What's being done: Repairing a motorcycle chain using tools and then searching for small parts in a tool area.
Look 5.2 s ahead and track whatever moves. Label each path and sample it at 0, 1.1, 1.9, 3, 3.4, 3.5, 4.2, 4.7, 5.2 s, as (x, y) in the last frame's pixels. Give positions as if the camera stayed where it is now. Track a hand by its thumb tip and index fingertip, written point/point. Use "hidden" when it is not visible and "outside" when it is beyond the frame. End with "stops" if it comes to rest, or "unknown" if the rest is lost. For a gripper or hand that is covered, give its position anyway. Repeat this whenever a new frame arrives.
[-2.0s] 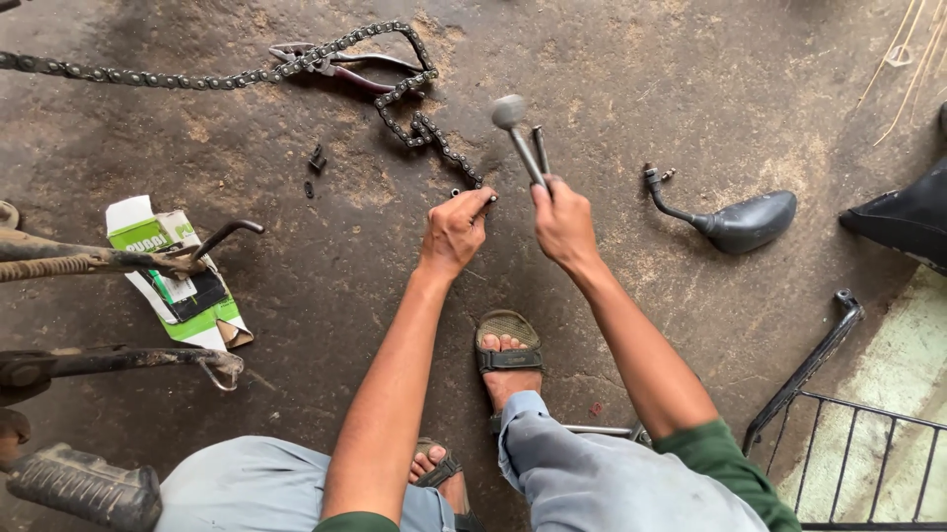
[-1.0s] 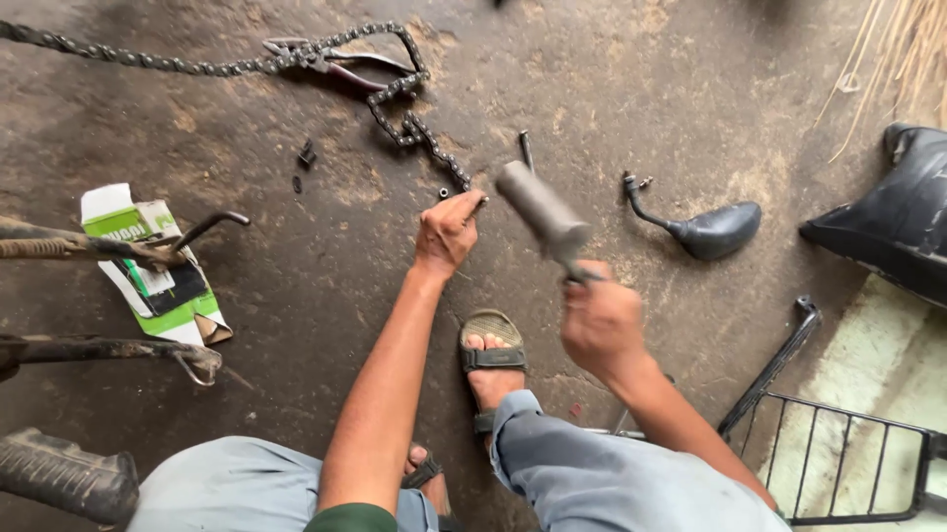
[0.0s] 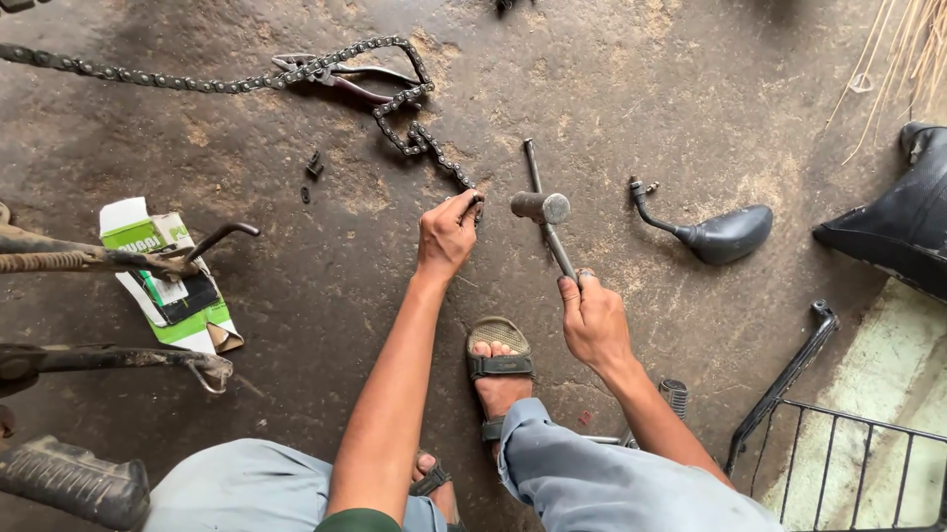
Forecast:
metal hammer: (550, 232) (539, 234) (570, 239) (555, 243) (540, 232) (548, 234) (566, 240) stops
right hand: (564, 278)/(569, 290) (557, 280)/(567, 289) (581, 287)/(594, 295) (569, 291)/(582, 304) (564, 281)/(578, 288) (573, 279)/(582, 283) (572, 291)/(584, 301) stops

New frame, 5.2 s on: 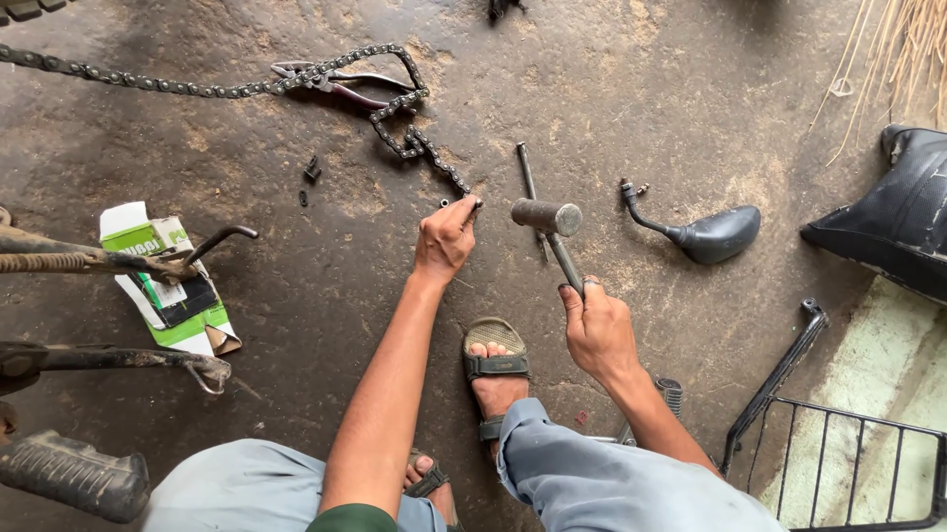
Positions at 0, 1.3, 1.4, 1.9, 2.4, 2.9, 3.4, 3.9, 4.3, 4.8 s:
metal hammer: (555, 241) (561, 236) (561, 242) (559, 250) (539, 236) (552, 246) (550, 254) (541, 244) (539, 235) (529, 242)
small metal punch: (476, 205) (477, 204) (476, 203) (477, 205) (481, 206) (450, 196) (469, 203) (476, 205) stops
left hand: (468, 211)/(473, 196) (471, 207)/(474, 194) (474, 206)/(475, 192) (473, 208)/(476, 193) (470, 207)/(480, 194) (455, 195)/(455, 189) (469, 204)/(467, 192) (469, 209)/(473, 195) (467, 211)/(480, 201) (469, 221)/(476, 203)
right hand: (565, 288)/(578, 299) (574, 284)/(587, 290) (574, 292)/(587, 305) (572, 296)/(585, 313) (555, 280)/(569, 287) (563, 292)/(577, 295) (561, 299)/(575, 316) (555, 290)/(568, 307) (549, 282)/(563, 286) (546, 292)/(561, 293)

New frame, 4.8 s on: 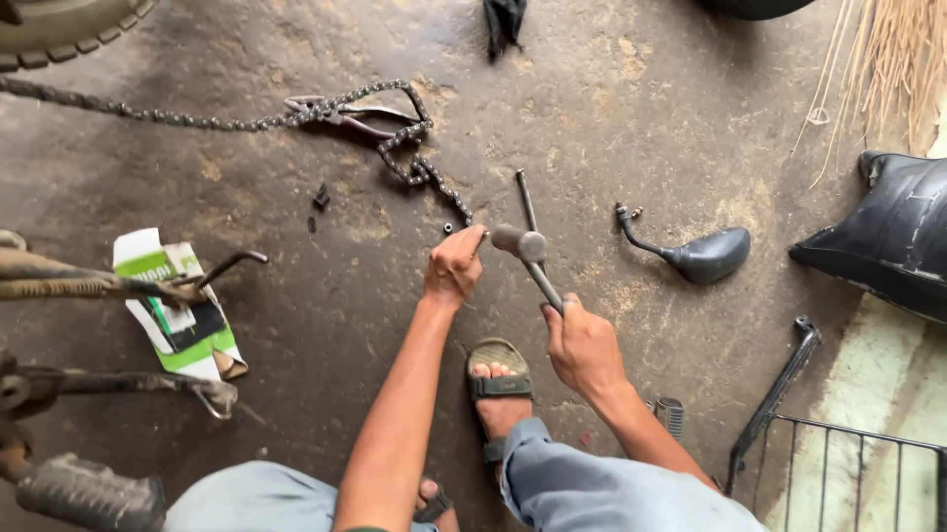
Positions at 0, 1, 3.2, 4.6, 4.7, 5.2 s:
metal hammer: (531, 266) (590, 290) hidden hidden hidden hidden
left hand: (472, 246)/(479, 230) (473, 266)/(454, 261) unknown
right hand: (549, 315)/(564, 316) (570, 306)/(595, 307) unknown

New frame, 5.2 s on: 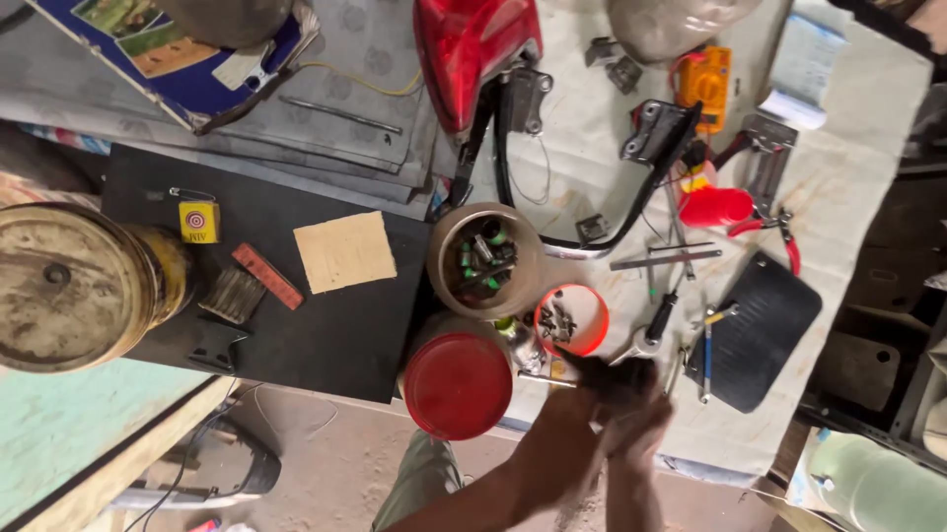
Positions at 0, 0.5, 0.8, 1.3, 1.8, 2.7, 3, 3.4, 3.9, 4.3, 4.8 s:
black rag: (616, 381) (610, 280) (618, 263) (617, 263) (618, 262) (705, 320) (768, 357) stops
red-rimmed lid with small screws: (571, 321) (580, 318) (613, 307) (612, 308) (615, 308) (578, 306) (576, 302) (587, 310) (577, 311) stops
open clear plastic jar of parts: (485, 262) (491, 251) (503, 248) (505, 254) (516, 249) (474, 247) stops
left hand: (598, 450)/(616, 413) (494, 313)/(477, 282) (497, 319)/(491, 290) (493, 331)/(495, 293) (501, 322)/(509, 281) (590, 399)/(588, 375) (589, 354)/(592, 332) (620, 347)/(615, 335) (674, 275)/(681, 265) (680, 285)/(673, 278) (599, 348)/(586, 327)
right hand: (652, 371)/(619, 373) (619, 260)/(619, 274) (622, 258)/(620, 270) (625, 254)/(622, 261) (628, 253)/(625, 260) (732, 306)/(720, 328) (794, 338)/(784, 352) (728, 302)/(738, 294) (709, 298)/(712, 290) (758, 246)/(751, 234) (711, 267)/(718, 261)

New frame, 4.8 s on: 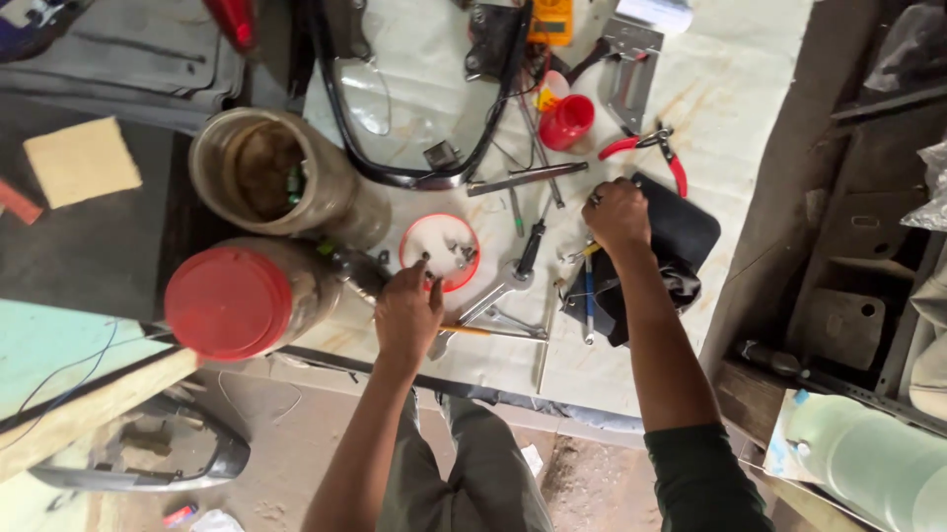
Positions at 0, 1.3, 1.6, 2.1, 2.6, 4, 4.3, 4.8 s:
black rag: (663, 291) (663, 291) (663, 291) (663, 291) (663, 291) (663, 291) (652, 271) (577, 356)
left hand: (440, 285)/(424, 264) (438, 346)/(430, 334) (463, 340)/(455, 326) (500, 309)/(484, 308) (501, 312)/(493, 304) (508, 303)/(493, 301) (519, 301)/(495, 298) (555, 370)/(561, 323)
right hand: (590, 202)/(600, 195) (503, 245)/(507, 244) (489, 255)/(497, 237) (472, 154)/(498, 157) (462, 144)/(485, 150) (486, 181)/(517, 180) (627, 287)/(670, 260) (617, 359)/(598, 351)

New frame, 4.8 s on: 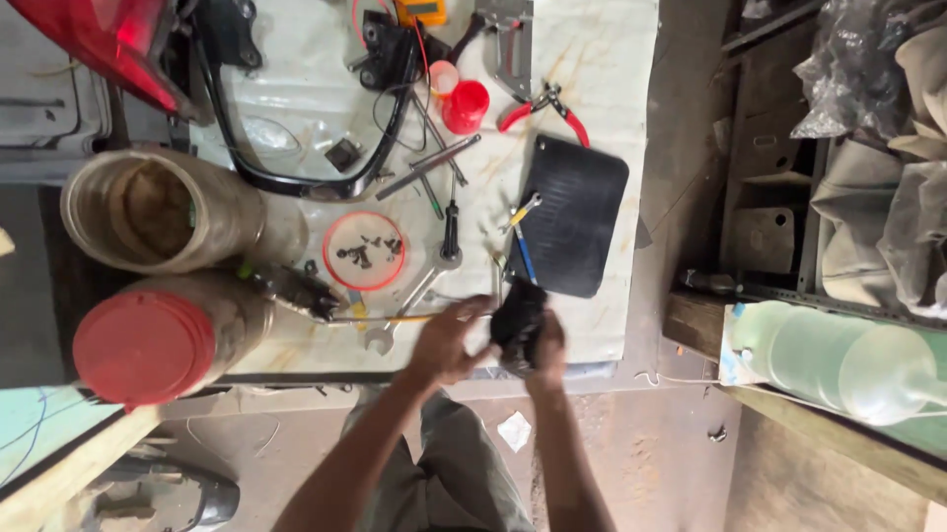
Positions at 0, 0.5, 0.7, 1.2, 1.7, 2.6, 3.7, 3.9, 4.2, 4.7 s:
black rag: (519, 321) (411, 358) (403, 360) (411, 359) (447, 350) (409, 346) hidden hidden hidden hidden
red tail light: (101, 41) (101, 41) (101, 41) (101, 41) (101, 41) (101, 41) (101, 41) (101, 41) (132, 10) outside
left hand: (491, 338)/(487, 294) (408, 343)/(401, 364) (401, 355)/(385, 358) (402, 360)/(386, 353) (428, 349)/(428, 342) (407, 344)/(408, 348) (474, 353)/(465, 342) (471, 356)/(460, 346) stops
right hand: (553, 315)/(535, 312) (482, 308)/(483, 300) (484, 244)/(485, 235) (411, 264)/(407, 249) (437, 361)/(428, 356) (457, 379)/(451, 367) (337, 74)/(340, 68) (213, 65)/(220, 64) (111, 59)/(134, 58) outside

